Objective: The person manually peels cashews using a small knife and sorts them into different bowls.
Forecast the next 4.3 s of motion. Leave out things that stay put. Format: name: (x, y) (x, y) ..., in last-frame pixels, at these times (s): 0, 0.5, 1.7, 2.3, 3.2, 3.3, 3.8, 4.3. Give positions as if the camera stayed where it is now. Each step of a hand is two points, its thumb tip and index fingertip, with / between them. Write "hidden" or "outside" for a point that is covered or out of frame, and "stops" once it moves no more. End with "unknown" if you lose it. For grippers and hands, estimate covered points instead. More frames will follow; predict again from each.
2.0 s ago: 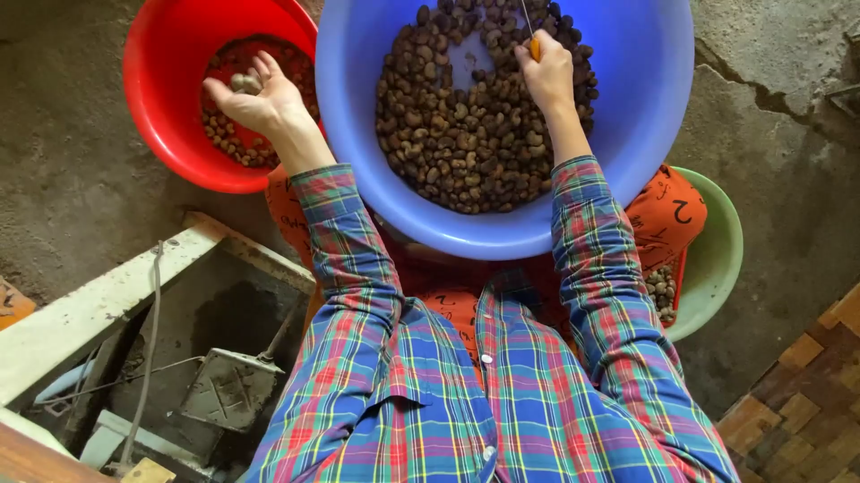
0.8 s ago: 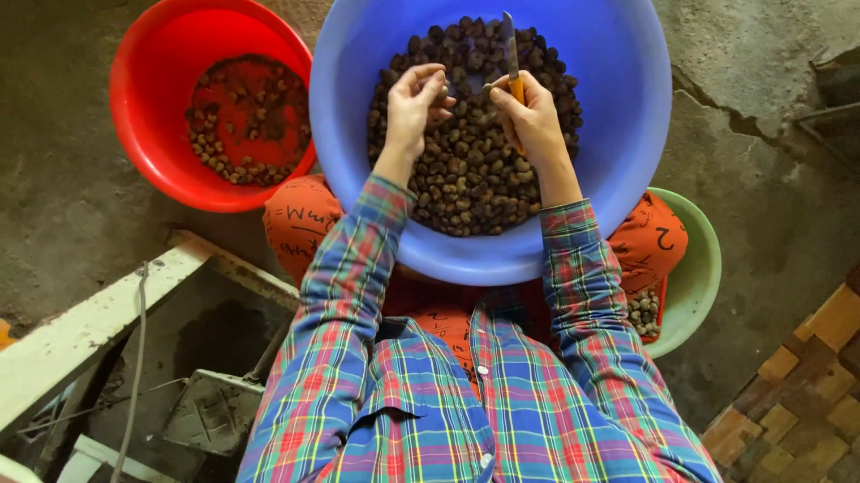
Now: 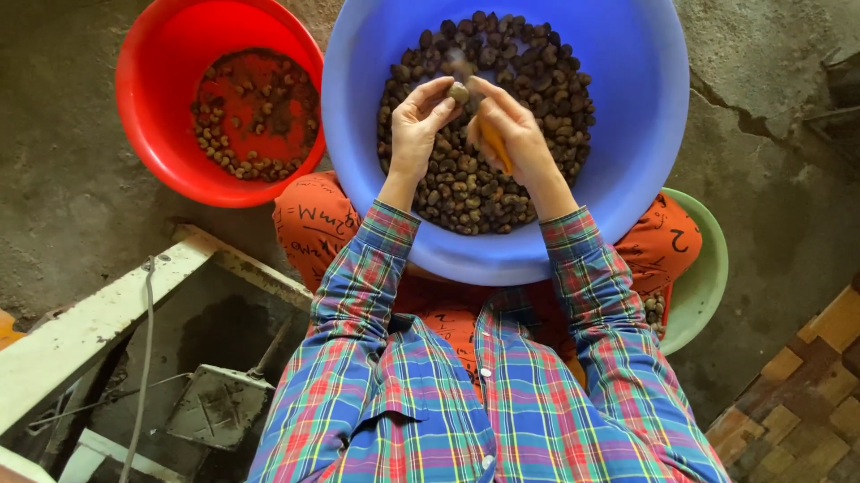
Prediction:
small knife with orange handle: (482, 118) (479, 114) (485, 106) (485, 105) (478, 107) (473, 107) (489, 98) (470, 116)
left hand: (452, 103)/(451, 79) (446, 102)/(450, 79) (450, 106)/(442, 74) (452, 105)/(438, 67) (446, 97)/(449, 72) (450, 100)/(453, 78) (446, 89)/(459, 78) (439, 87)/(446, 83)

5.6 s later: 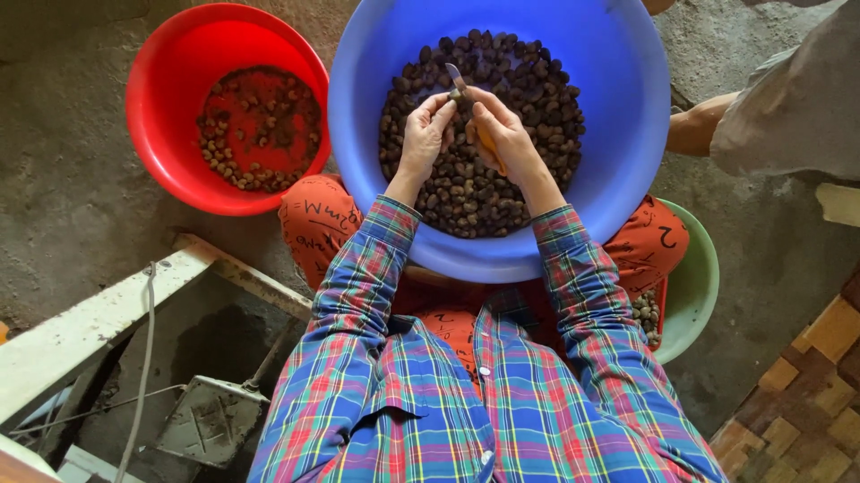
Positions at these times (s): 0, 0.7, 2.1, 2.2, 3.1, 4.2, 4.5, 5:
small knife with orange handle: (473, 115) (487, 110) (468, 134) (497, 97) (498, 91) (486, 109) (487, 109) (476, 120)
cashew nut: hidden hidden hidden hidden (480, 104) (458, 102) stops
right hand: (479, 105)/(464, 87) (495, 97)/(473, 90) (473, 113)/(460, 103) (509, 81)/(482, 94) (486, 108)/(484, 96) (497, 101)/(479, 82) (499, 100)/(477, 86) (487, 112)/(472, 89)

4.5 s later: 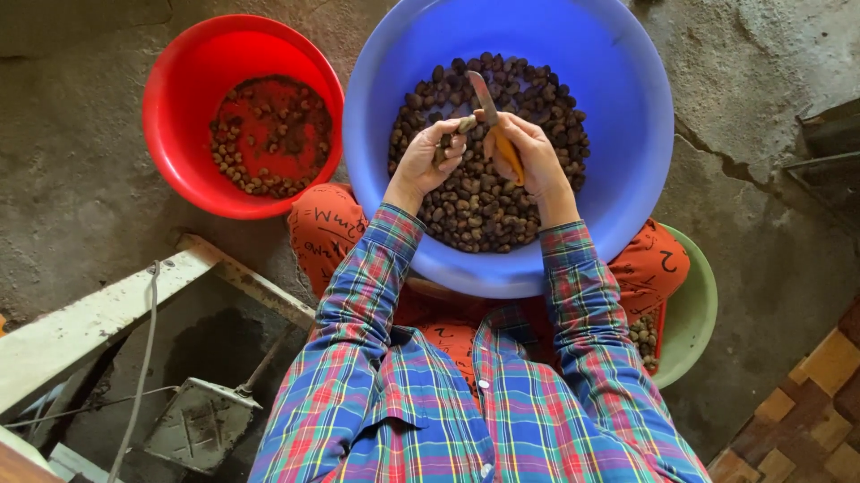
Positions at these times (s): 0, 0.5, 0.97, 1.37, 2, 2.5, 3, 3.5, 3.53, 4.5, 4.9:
small knife with orange handle: (494, 126) (483, 136) (507, 117) (492, 134) (489, 138) (488, 131) (478, 127) (471, 134) (471, 135) (576, 95) (571, 101)
cashew nut: (466, 123) (467, 123) (471, 110) (469, 115) (465, 118) (474, 117) (460, 112) (449, 107) (449, 107) (234, 72) hidden
left hand: (456, 121)/(466, 121) (458, 121)/(468, 114) (464, 122)/(469, 105) (460, 122)/(464, 109) (452, 120)/(464, 114) (463, 123)/(467, 115) (454, 118)/(455, 112) (442, 116)/(443, 110) (443, 116)/(444, 111) (227, 86)/(220, 73) (263, 69)/(259, 66)
right hand: (507, 118)/(486, 104) (495, 129)/(480, 107) (512, 113)/(497, 92) (498, 125)/(484, 104) (501, 126)/(484, 102) (500, 120)/(484, 105) (478, 142)/(476, 104) (473, 145)/(464, 117) (474, 143)/(465, 115) (564, 111)/(583, 80) (552, 106)/(571, 129)

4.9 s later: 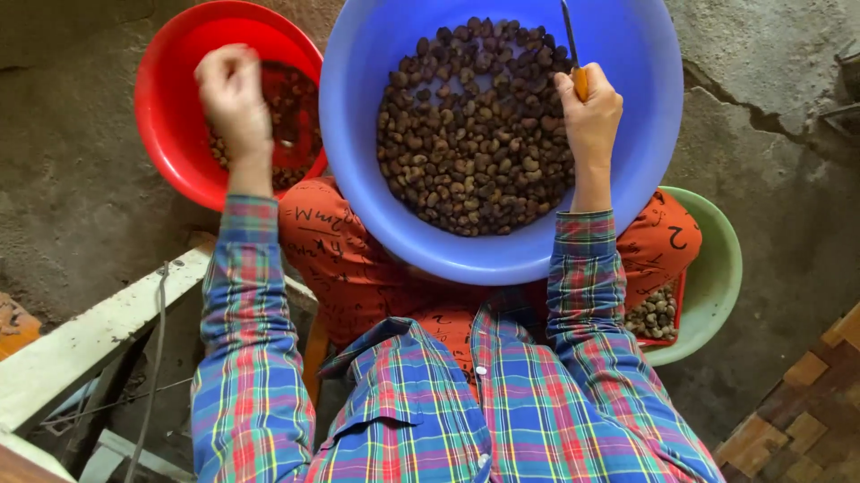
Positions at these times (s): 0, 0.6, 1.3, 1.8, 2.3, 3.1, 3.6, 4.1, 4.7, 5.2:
small knife with orange handle: (578, 67) (558, 73) (494, 108) (494, 99) (491, 102) stops
cashew nut: hidden hidden (488, 96) (482, 93) (478, 92) (465, 85) (469, 88) stops
left hand: (253, 57)/(249, 55) (461, 117)/(468, 103) (473, 103)/(480, 81) (470, 99)/(472, 83) (466, 100)/(467, 82) (460, 92)/(456, 69) (457, 87)/(461, 82) (455, 83)/(465, 89) (473, 93)/(468, 83) (465, 84)/(464, 85)
right hand: (557, 74)/(579, 98) (543, 78)/(559, 56) (502, 101)/(495, 73) (509, 95)/(494, 82) (505, 99)/(494, 77) (493, 103)/(484, 81) (491, 100)/(485, 76) (504, 95)/(486, 82) stops

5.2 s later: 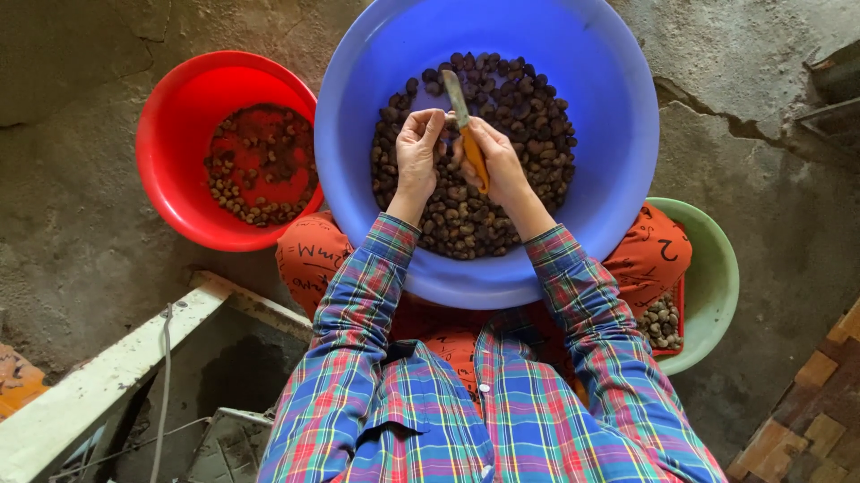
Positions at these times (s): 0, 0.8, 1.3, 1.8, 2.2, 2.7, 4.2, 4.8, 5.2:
small knife with orange handle: (464, 127) (456, 130) (465, 123) (458, 126) (475, 122) (511, 101) (471, 128) stops
cashew nut: (449, 117) (446, 113) (451, 114) (453, 116) (458, 118) (403, 96) hidden hidden hidden
left hand: (440, 111)/(439, 112) (439, 112)/(437, 124) (444, 117)/(444, 115) (449, 117)/(445, 119) (452, 117)/(446, 122) (386, 95)/(402, 97) (449, 128)/(449, 99) (453, 131)/(450, 101) (450, 129)/(448, 108)
right hand: (476, 121)/(458, 110) (468, 122)/(454, 106) (477, 115)/(460, 107) (470, 120)/(456, 106) (484, 112)/(466, 108) (527, 91)/(503, 89) (480, 121)/(465, 105) (486, 125)/(470, 113) (484, 126)/(469, 115)

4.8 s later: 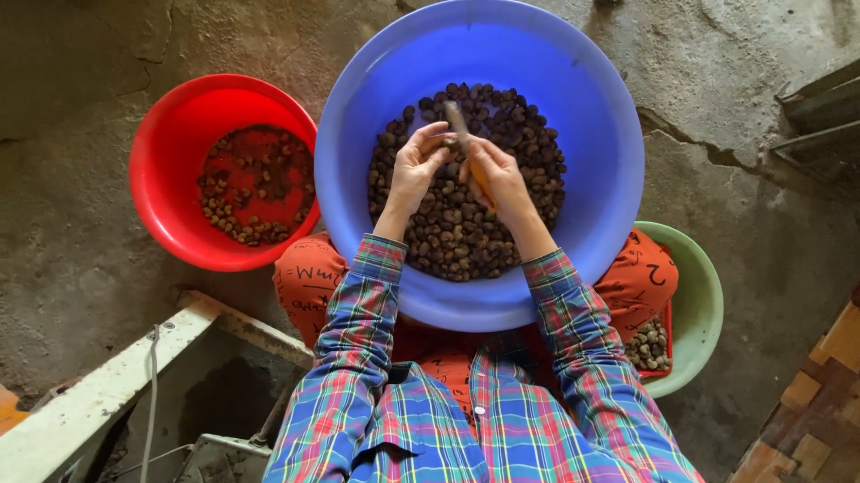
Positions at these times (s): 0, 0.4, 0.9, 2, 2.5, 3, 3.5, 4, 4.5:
small knife with orange handle: (468, 150) (469, 150) (469, 149) (454, 154) (461, 139) (451, 138) (444, 146) (447, 141) (450, 137)
left hand: (447, 151)/(444, 122) (444, 148)/(442, 128) (445, 144)/(452, 128) (431, 137)/(439, 135) (446, 139)/(448, 130) (436, 139)/(437, 128) (434, 139)/(435, 125) (441, 142)/(438, 127) (439, 145)/(438, 129)
right hand: (479, 145)/(464, 133) (477, 146)/(463, 135) (477, 142)/(461, 132) (462, 146)/(453, 126) (461, 142)/(456, 114) (454, 152)/(450, 124) (450, 158)/(444, 134) (456, 155)/(449, 128) (451, 151)/(449, 122)

